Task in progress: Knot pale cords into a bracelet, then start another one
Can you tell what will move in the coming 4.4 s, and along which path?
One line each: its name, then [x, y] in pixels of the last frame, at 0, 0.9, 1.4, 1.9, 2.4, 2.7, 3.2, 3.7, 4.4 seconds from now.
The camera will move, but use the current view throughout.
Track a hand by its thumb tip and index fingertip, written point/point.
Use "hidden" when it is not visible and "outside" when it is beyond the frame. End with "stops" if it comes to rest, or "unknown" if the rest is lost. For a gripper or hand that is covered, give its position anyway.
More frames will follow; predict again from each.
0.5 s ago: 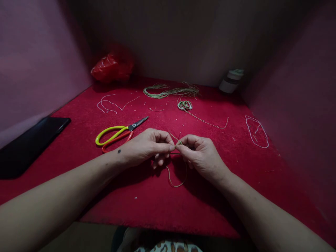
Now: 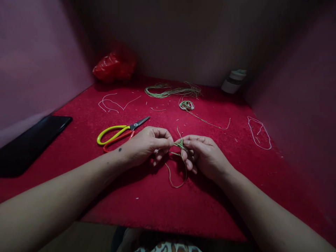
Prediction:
right hand: [184, 143]/[180, 146] [183, 143]/[181, 145] [184, 144]/[185, 145] [185, 141]/[188, 145] [184, 143]/[182, 138] [184, 148]/[182, 139] [182, 148]/[181, 143] [181, 149]/[179, 143] [184, 142]/[180, 142]

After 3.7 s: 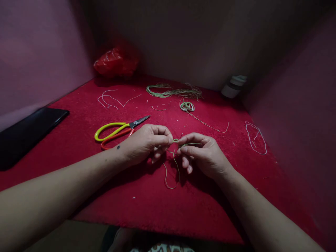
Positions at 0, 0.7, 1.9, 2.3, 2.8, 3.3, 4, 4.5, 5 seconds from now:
pale green knotted cord bracelet with white beads: [177, 145] [181, 151] [182, 156] [180, 152] [178, 153] [179, 155] stops
left hand: [172, 143]/[170, 144] [175, 147]/[172, 149] [180, 152]/[175, 154] [181, 151]/[173, 156] [177, 148]/[173, 152] [175, 150]/[173, 154] [176, 151]/[172, 155] [178, 151]/[174, 155] [179, 153]/[175, 155]
right hand: [181, 149]/[179, 143] [185, 142]/[180, 143] [180, 145]/[181, 141] [181, 147]/[178, 141] [178, 152]/[179, 144] [181, 154]/[180, 144] [178, 155]/[176, 154] [178, 150]/[180, 155] [179, 146]/[182, 148]

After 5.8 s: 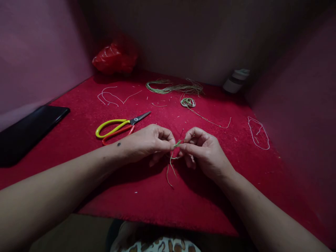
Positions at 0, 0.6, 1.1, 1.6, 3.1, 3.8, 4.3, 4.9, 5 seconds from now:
pale green knotted cord bracelet with white beads: [176, 150] [175, 148] [176, 149] [178, 147] [176, 148] [178, 145] [177, 146] [184, 148] [181, 146]
left hand: [175, 149]/[173, 150] [177, 146]/[173, 149] [175, 148]/[175, 150] [176, 145]/[175, 149] [178, 143]/[177, 144] [182, 146]/[177, 153] [177, 149]/[172, 150] [184, 151]/[181, 161] [181, 145]/[176, 154]
right hand: [180, 146]/[187, 141] [178, 145]/[178, 142] [176, 143]/[174, 145] [175, 147]/[176, 145] [176, 146]/[175, 148] [181, 140]/[181, 144] stops

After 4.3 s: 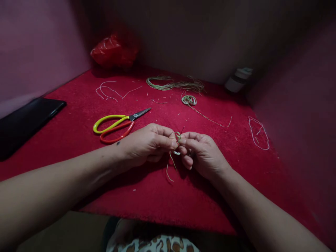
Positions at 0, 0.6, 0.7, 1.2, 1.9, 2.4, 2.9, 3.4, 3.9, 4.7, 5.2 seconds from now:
pale green knotted cord bracelet with white beads: [177, 143] [185, 146] [182, 143] [179, 141] [180, 138] [182, 133] [181, 135] [177, 139] [176, 142] [180, 142] [180, 143]
left hand: [178, 147]/[172, 147] [186, 148]/[182, 158] [183, 142]/[177, 152] [176, 145]/[168, 155] [174, 154]/[164, 166] [175, 139]/[170, 142] [182, 139]/[179, 144] [181, 139]/[180, 138] [179, 137]/[177, 141] stops
right hand: [180, 139]/[182, 144] [181, 138]/[182, 144] [181, 140]/[182, 143] [182, 140]/[183, 142] [185, 137]/[186, 138] [187, 134]/[186, 136] [185, 137]/[183, 136] [180, 141]/[180, 140] [180, 139]/[183, 142] [185, 136]/[180, 138] [184, 138]/[181, 134]

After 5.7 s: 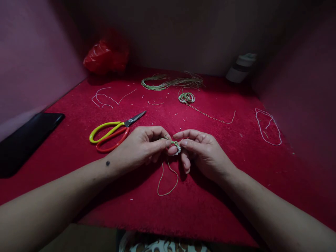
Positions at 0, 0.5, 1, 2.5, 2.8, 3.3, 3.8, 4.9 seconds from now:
left hand: [173, 142]/[171, 147] [172, 141]/[170, 146] [174, 142]/[171, 148] [174, 142]/[171, 147] [175, 144]/[172, 149] [173, 145]/[170, 151] [169, 136]/[166, 131] [173, 159]/[167, 169]
right hand: [181, 143]/[176, 138] [179, 146]/[173, 138] [177, 150]/[172, 137] [177, 151]/[174, 138] [175, 145]/[173, 143] [173, 148]/[175, 148] [176, 142]/[177, 150] [172, 146]/[174, 147]

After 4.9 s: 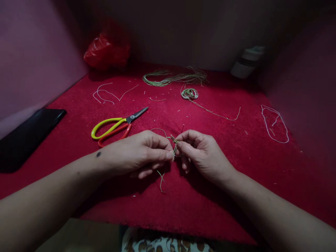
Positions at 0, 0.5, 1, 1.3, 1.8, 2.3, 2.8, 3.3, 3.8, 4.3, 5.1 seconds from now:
pale green knotted cord bracelet with white beads: [175, 146] [179, 151] [175, 151] [175, 152] [177, 149] [172, 155] [178, 151] [178, 151] [177, 149] [174, 147] [174, 147]
left hand: [176, 156]/[170, 166] [177, 141]/[179, 150] [176, 145]/[168, 160] [175, 146]/[167, 161] [171, 137]/[164, 151] [169, 127]/[173, 128] [176, 138]/[172, 128] [181, 141]/[180, 143] [175, 137]/[173, 140] [174, 138]/[171, 141] [176, 142]/[175, 145]
right hand: [176, 142]/[177, 143] [177, 143]/[179, 146] [177, 150]/[178, 152] [178, 151]/[180, 152] [180, 141]/[181, 134] [177, 148]/[174, 148] [180, 137]/[180, 142] [181, 138]/[180, 143] [181, 138]/[178, 137] [181, 141]/[179, 140] [182, 146]/[180, 146]

